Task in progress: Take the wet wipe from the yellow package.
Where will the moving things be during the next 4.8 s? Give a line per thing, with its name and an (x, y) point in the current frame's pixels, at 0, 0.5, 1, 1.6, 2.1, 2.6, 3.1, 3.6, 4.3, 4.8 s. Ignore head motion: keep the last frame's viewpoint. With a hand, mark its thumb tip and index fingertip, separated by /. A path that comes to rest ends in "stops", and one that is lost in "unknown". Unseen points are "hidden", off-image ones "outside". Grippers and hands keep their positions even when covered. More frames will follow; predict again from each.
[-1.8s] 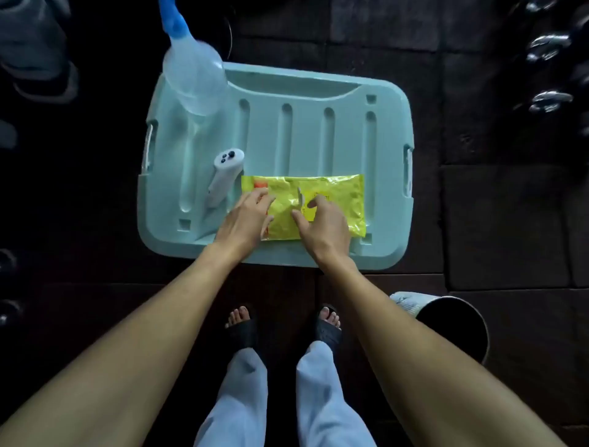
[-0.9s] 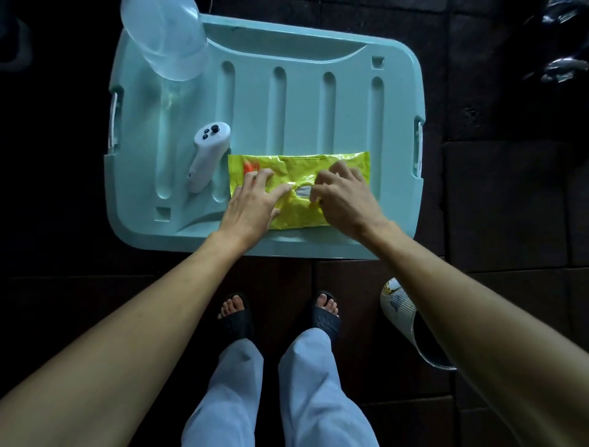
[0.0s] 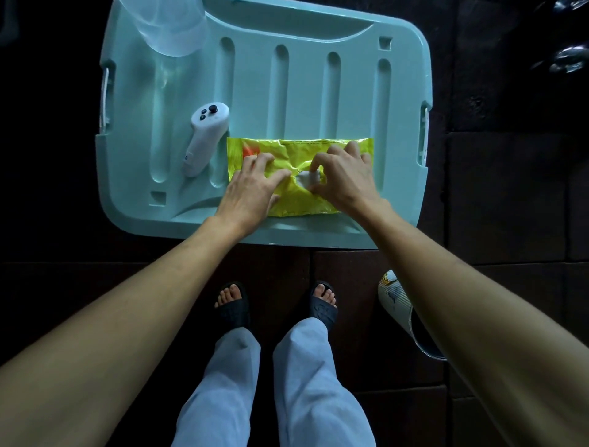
white wet wipe: (307, 180) (307, 172) (317, 160) (279, 177) (255, 169) (251, 169) (273, 175) (341, 182) (332, 186) (405, 183)
left hand: (275, 197)/(284, 168) (295, 177)/(290, 160) (304, 152)/(299, 142) (261, 173)/(264, 153) (241, 159)/(234, 144) (239, 161)/(231, 147) (256, 164)/(254, 145) (299, 194)/(304, 162) (294, 212)/(290, 176) (363, 160)/(374, 174)
right hand: (306, 176)/(313, 172) (311, 178)/(316, 171) (320, 154)/(321, 142) (344, 166)/(345, 150) (311, 172)/(321, 159) (296, 218)/(290, 178) (327, 192)/(320, 171) (354, 186)/(353, 170) (348, 191)/(344, 177) (441, 185)/(437, 150)

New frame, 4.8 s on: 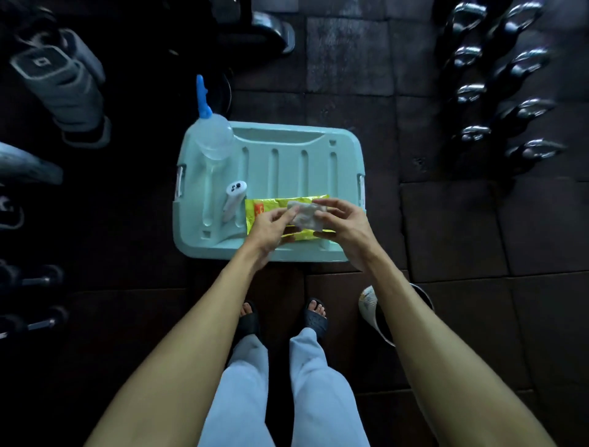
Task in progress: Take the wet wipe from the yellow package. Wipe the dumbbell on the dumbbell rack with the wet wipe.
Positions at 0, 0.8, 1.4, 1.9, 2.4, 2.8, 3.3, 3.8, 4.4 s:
white wet wipe: (306, 216) outside outside outside outside outside outside outside outside
left hand: (297, 210)/(301, 214) outside outside outside outside outside outside outside outside
right hand: (315, 216)/(312, 206) outside outside outside outside outside outside outside outside

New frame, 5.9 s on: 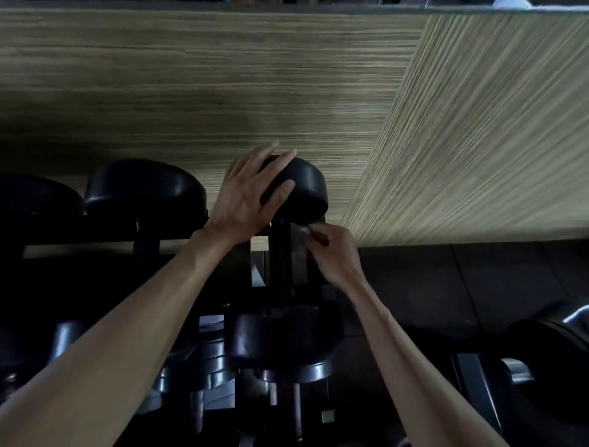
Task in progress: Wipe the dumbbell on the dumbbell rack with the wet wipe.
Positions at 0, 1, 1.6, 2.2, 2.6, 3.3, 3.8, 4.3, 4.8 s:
white wet wipe: (302, 234) (301, 255) (298, 234) (297, 241) (295, 227) (288, 275) (279, 281) (272, 285) (268, 272)
left hand: (288, 180)/(287, 151) (288, 174)/(286, 151) (285, 174)/(285, 151) (286, 174)/(285, 151) (287, 176)/(286, 152) (286, 179)/(287, 152) (237, 187)/(234, 156) (178, 179)/(177, 168) (177, 180)/(180, 169)
right hand: (301, 230)/(297, 241) (297, 249)/(295, 259) (298, 230)/(292, 240) (297, 239)/(293, 251) (293, 220)/(288, 229) (290, 279)/(283, 278) (285, 279)/(275, 280) (280, 283)/(273, 285) (278, 267)/(270, 275)

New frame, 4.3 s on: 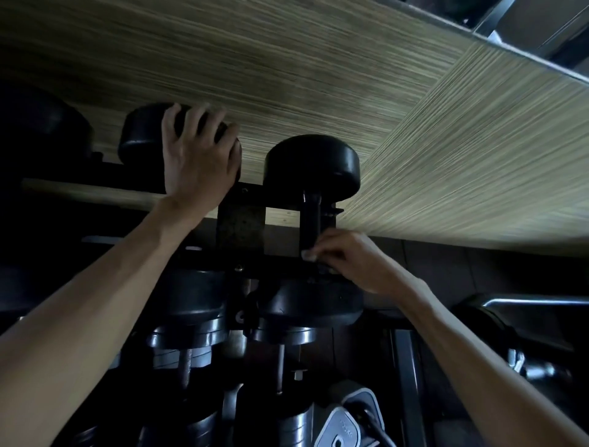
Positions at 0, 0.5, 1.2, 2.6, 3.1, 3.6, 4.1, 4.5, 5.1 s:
white wet wipe: (308, 255) (305, 243) (306, 265) (287, 255) (293, 225) (289, 229) (286, 233) (284, 224) hidden
left hand: (235, 138)/(226, 125) (234, 138)/(228, 126) (233, 140)/(228, 131) (225, 184)/(231, 152) (224, 184)/(231, 157) stops
right hand: (316, 254)/(309, 255) (317, 240)/(306, 246) (317, 257)/(305, 261) (292, 258)/(288, 263) (290, 227)/(299, 223) (286, 256)/(290, 265) (279, 237)/(300, 239) (272, 217)/(286, 223) (284, 252)/(293, 253)

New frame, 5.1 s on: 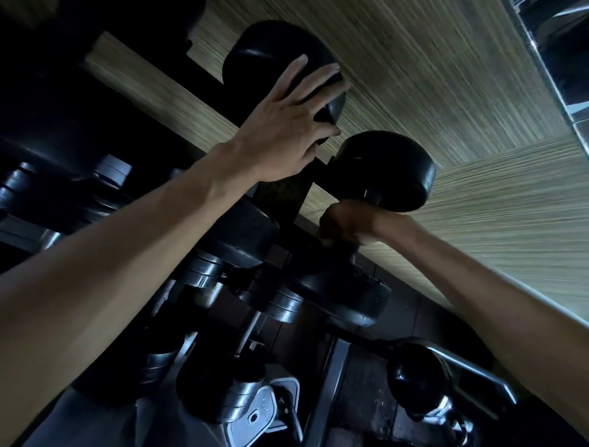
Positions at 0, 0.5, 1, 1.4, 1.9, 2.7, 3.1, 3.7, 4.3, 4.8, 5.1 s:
white wet wipe: hidden hidden (331, 249) hidden hidden (283, 163) (264, 185) (280, 151) (280, 144) (276, 153) (282, 143)
left hand: (315, 139)/(330, 122) (319, 139)/(331, 124) (316, 144)/(332, 126) (316, 142)/(331, 126) (318, 149)/(332, 128) (243, 174)/(243, 153) (239, 172)/(241, 152) (240, 172)/(240, 155) stops
right hand: (323, 234)/(328, 238) (327, 238)/(333, 241) (333, 239)/(335, 247) (337, 236)/(340, 241) (336, 237)/(338, 246) (300, 152)/(283, 160) (267, 180)/(261, 193) (282, 147)/(276, 155) (285, 141)/(270, 145) (279, 150)/(268, 157) (293, 135)/(274, 149)

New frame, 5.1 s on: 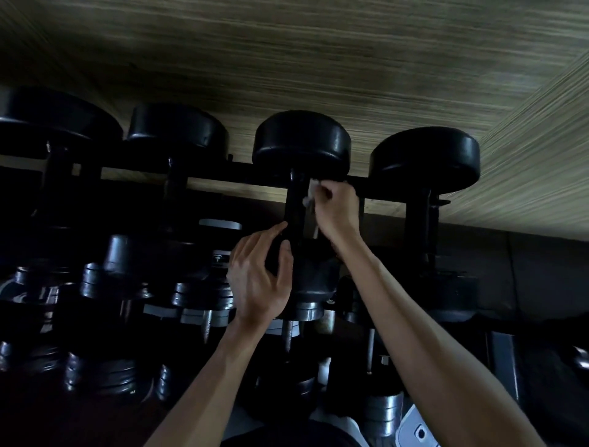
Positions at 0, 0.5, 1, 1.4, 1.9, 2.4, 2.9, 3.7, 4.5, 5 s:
white wet wipe: (311, 194) (302, 196) (296, 188) (271, 233) (277, 230) (278, 203) (269, 214) (271, 206) (324, 194) (313, 199)
left hand: (284, 240)/(284, 224) (283, 240)/(282, 226) (224, 229)/(224, 212) (167, 224)/(167, 223) (165, 223)/(169, 226) (165, 224)/(168, 226) (164, 223)/(169, 225) (165, 222)/(170, 225) (276, 225)/(274, 212) (272, 227)/(272, 209)
right hand: (317, 184)/(307, 202) (305, 183)/(301, 202) (294, 185)/(295, 184) (281, 244)/(274, 240) (291, 229)/(279, 228) (284, 198)/(278, 199) (277, 214)/(280, 217) (280, 205)/(280, 208) (329, 186)/(323, 190) (314, 193)/(304, 206)

